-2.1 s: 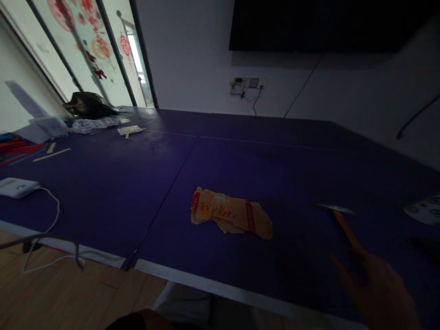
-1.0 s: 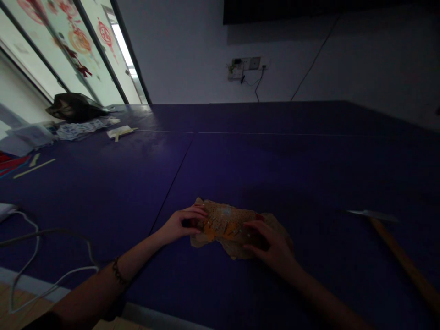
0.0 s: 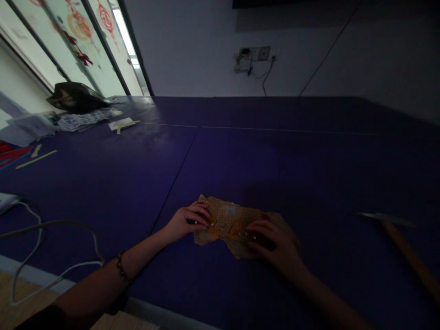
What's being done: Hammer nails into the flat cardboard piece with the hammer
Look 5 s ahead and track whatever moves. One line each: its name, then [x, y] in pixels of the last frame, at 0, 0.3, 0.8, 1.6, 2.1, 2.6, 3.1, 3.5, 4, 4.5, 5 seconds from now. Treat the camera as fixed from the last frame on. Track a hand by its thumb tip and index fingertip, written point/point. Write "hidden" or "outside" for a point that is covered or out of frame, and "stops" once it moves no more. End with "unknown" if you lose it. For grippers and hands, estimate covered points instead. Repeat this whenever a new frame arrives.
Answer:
left hand: [208, 232]/[209, 230] [205, 231]/[211, 226] [203, 227]/[208, 228] [205, 228]/[208, 225] [205, 232]/[211, 222] [205, 232]/[211, 222] [205, 232]/[212, 218] [202, 221]/[206, 203] [222, 263]/[225, 246] [224, 255]/[222, 241] [215, 257]/[212, 247]
right hand: [250, 241]/[246, 232] [250, 240]/[244, 235] [252, 237]/[244, 238] [251, 240]/[246, 226] [229, 230]/[227, 229] [227, 230]/[226, 236] [225, 236]/[226, 228] [242, 206]/[237, 196] [234, 209]/[234, 201] [238, 211]/[239, 206] [233, 210]/[233, 205]

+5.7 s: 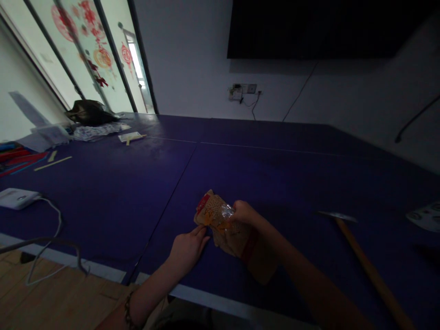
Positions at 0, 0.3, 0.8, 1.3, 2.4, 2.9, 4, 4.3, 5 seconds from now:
flat brown cardboard piece with red stripes: [235, 234] [237, 236] [240, 238] [261, 238] [306, 243] stops
left hand: [206, 238]/[206, 232] [210, 244]/[209, 231] [218, 243]/[219, 230] [236, 242]/[235, 223] [292, 233]/[293, 232] [295, 231]/[297, 229] [291, 232]/[294, 231] [289, 232]/[294, 234] [288, 229]/[292, 231]
right hand: [230, 214]/[230, 210] [232, 215]/[233, 212] [235, 216]/[238, 215] [257, 221]/[264, 219] [298, 226]/[309, 229] [299, 226]/[310, 227] [298, 237]/[295, 237] stops

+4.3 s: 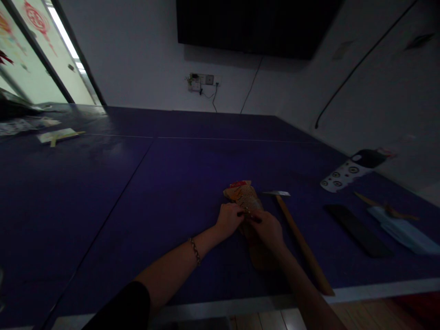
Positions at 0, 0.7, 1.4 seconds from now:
left hand: [242, 215]/[247, 216] [242, 213]/[245, 214] [235, 209]/[236, 208]
right hand: [248, 218]/[248, 221] [248, 219]/[247, 218] [253, 221]/[259, 212]

